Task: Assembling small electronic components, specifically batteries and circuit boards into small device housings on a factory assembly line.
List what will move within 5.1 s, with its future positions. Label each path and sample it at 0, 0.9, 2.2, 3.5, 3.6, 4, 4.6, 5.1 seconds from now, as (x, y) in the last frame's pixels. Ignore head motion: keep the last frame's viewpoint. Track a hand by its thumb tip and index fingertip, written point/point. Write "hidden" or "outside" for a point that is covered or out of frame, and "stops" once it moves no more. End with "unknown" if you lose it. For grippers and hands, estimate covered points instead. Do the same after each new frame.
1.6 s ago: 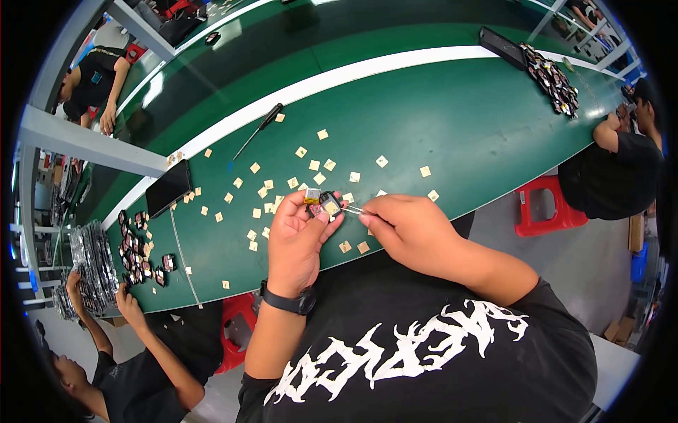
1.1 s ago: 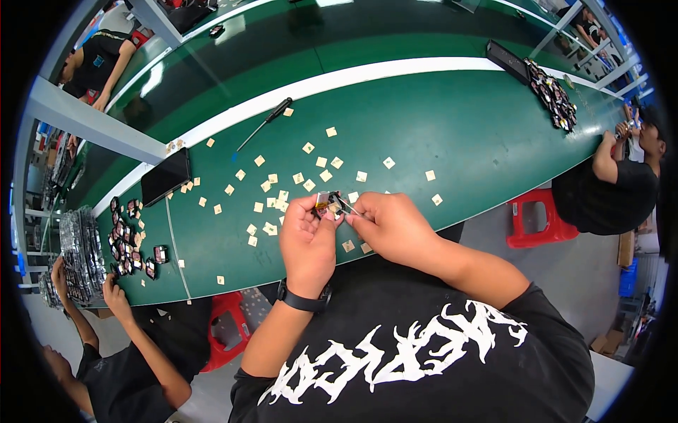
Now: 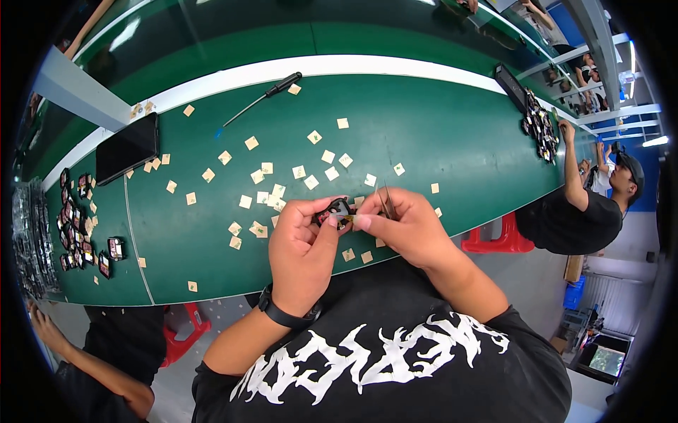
black device housing with battery: (335, 214) (331, 211) (335, 235) (350, 270) (350, 270) (350, 273) (346, 271) (354, 281)
metal tweezers: (386, 204) (364, 213) (397, 240) (365, 291) (365, 291) (367, 296) (390, 282) (378, 322)
left hand: (333, 219)/(329, 204) (331, 222)/(325, 206) (331, 243)/(339, 228) (335, 271)/(350, 250) (336, 271)/(350, 249) (352, 284)/(351, 252) (344, 280)/(349, 259) (332, 306)/(354, 259)
right hand: (359, 223)/(359, 215) (344, 223)/(344, 216) (376, 247)/(403, 248) (391, 280)/(395, 279) (390, 280)/(395, 280) (391, 282)/(394, 285) (414, 276)/(412, 265) (391, 302)/(383, 294)

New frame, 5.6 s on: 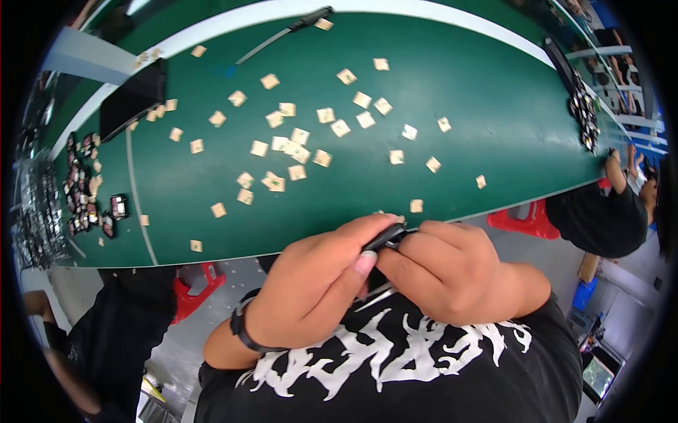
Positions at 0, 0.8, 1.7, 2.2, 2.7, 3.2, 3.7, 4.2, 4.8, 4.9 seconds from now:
black device housing with battery: (383, 238) (110, 190) (101, 167) stops
black device housing with battery: hidden hidden (570, 112) (368, 160) (363, 164) (375, 174) (374, 173) (373, 174) (367, 171) (368, 170)
metal tweezers: (377, 295) (499, 154) (453, 159) (406, 165) (392, 169) (411, 171) (430, 171) (427, 180) (438, 155) (437, 157)
left hand: (363, 261)/(386, 221) (112, 190)/(107, 181) (108, 179)/(93, 176) (365, 176)/(365, 138) (365, 171)/(364, 143) (374, 187)/(370, 156) (377, 181)/(377, 165) (373, 181)/(375, 171) (363, 172)/(370, 166) (364, 173)/(371, 166)
right hand: (402, 275)/(389, 255) (493, 154)/(496, 148) (566, 104)/(572, 117) (404, 196)/(401, 155) (405, 179)/(419, 178) (393, 186)/(393, 166) (399, 179)/(407, 177) (400, 188)/(403, 185) (397, 178)/(402, 177) (397, 180)/(401, 179)

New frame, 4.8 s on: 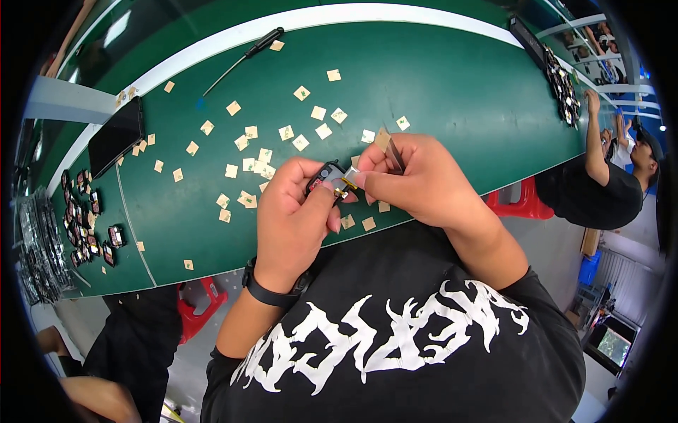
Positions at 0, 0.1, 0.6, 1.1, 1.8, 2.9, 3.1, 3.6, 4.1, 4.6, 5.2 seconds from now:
black device housing with battery: (328, 180) (329, 179) (333, 182) (335, 186) (332, 183) (148, 232) (141, 223) (133, 213) stops
black device housing with battery: hidden hidden hidden hidden hidden hidden hidden (565, 113) (488, 132) (308, 182) (311, 182)
metal tweezers: (395, 154) (394, 157) (384, 176) (374, 148) hidden hidden hidden hidden hidden (362, 172) (334, 184)
left hand: (326, 182)/(331, 174) (326, 182)/(332, 175) (333, 192)/(336, 173) (335, 198)/(339, 185) (324, 194)/(333, 174) (149, 231)/(148, 229) (144, 218)/(141, 219) (133, 209)/(130, 211) (214, 183)/(196, 157) (309, 185)/(309, 148) (311, 189)/(311, 155)
right hand: (358, 182)/(363, 181) (357, 185)/(362, 183) (353, 183)/(353, 187) (344, 184)/(357, 176) (550, 411)/(549, 420) (555, 106)/(566, 110) (556, 107)/(567, 108) (558, 105)/(567, 108) (478, 144)/(494, 119) (361, 196)/(363, 172) (352, 192)/(362, 189)

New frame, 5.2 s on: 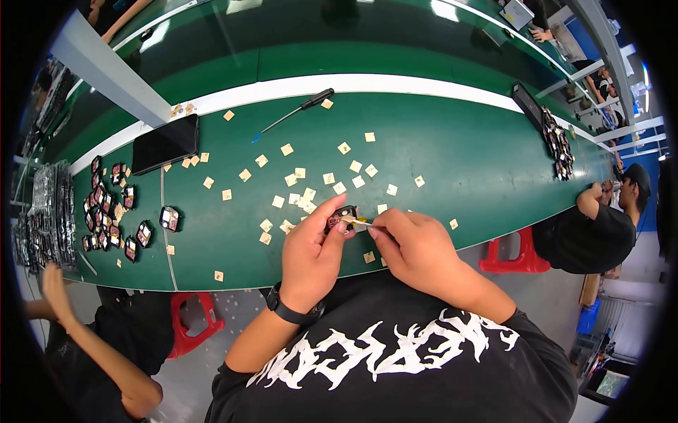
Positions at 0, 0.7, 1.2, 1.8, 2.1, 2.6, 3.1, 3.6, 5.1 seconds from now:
black device housing with battery: (342, 220) (341, 223) (342, 223) (338, 220) (339, 222) (343, 224) (343, 233) (347, 235) (359, 245)
metal tweezers: (363, 223) (376, 224) (376, 235) (381, 221) (381, 204) (384, 210) (359, 217) (400, 245) (361, 258)
left hand: (342, 226)/(345, 199) (340, 229)/(345, 203) (339, 227)/(342, 208) (339, 229)/(340, 210) (337, 234)/(338, 213) (345, 237)/(346, 213) (342, 242)/(345, 225) (336, 245)/(349, 219) (340, 260)/(361, 228)
right hand: (377, 231)/(385, 229) (371, 237)/(379, 232) (363, 239)/(362, 223) (351, 225)/(348, 223) (350, 221)/(359, 219) (353, 225)/(354, 226) (352, 235)/(358, 238) (380, 252)/(412, 249) (380, 264)/(395, 266)

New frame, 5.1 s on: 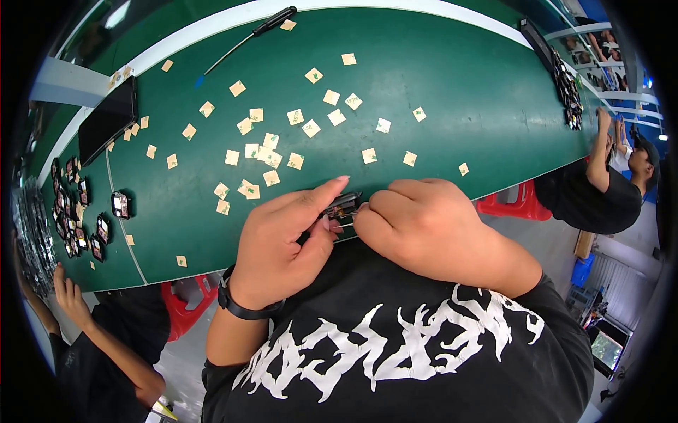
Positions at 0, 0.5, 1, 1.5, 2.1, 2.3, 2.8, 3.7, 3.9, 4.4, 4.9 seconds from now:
black device housing with battery: (342, 207) (327, 200) (128, 215) (118, 257) (106, 265) stops
black device housing with battery: hidden hidden hidden hidden (577, 129) (567, 123) (350, 193) (326, 180) (326, 180) (317, 182) (319, 179)
metal tweezers: (349, 220) (431, 164) hidden hidden hidden hidden (438, 168) (345, 177) (341, 180) (366, 193) (379, 189)
left hand: (321, 224)/(345, 181) (321, 214)/(326, 177) (138, 216)/(132, 200) (121, 256)/(113, 252) (118, 239)/(102, 233) (268, 203)/(260, 163) (346, 194)/(349, 154) (323, 193)/(333, 151) (321, 195)/(327, 150) (321, 197)/(321, 145) (315, 196)/(322, 156)
right hand: (373, 226)/(394, 229) (440, 169)/(453, 160) (558, 114)/(571, 119) (562, 114)/(565, 115) (580, 133)/(581, 132) (576, 133)/(579, 131) (406, 179)/(407, 164) (380, 190)/(368, 180) (375, 192)/(365, 182) (352, 202)/(345, 177) (348, 195)/(349, 185)

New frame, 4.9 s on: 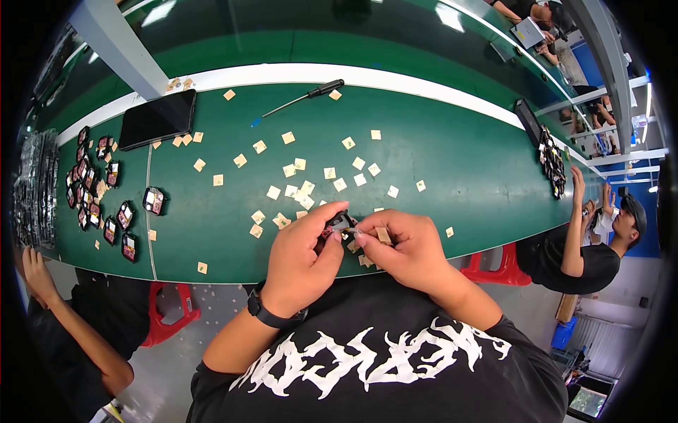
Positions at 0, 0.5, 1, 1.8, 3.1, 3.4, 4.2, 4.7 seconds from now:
black device housing with battery: (338, 224) (342, 220) (340, 221) (338, 223) (343, 228) (346, 232) stops
metal tweezers: (383, 238) (380, 225) (379, 202) (377, 214) (369, 236) (360, 242) (354, 251) (356, 250)
right hand: (360, 239)/(361, 233) (352, 229)/(348, 226) (344, 220)/(354, 221) (352, 226)/(351, 220) (397, 245)/(395, 234) (388, 248)/(385, 240) (381, 256)/(377, 247) (380, 257)/(378, 248)

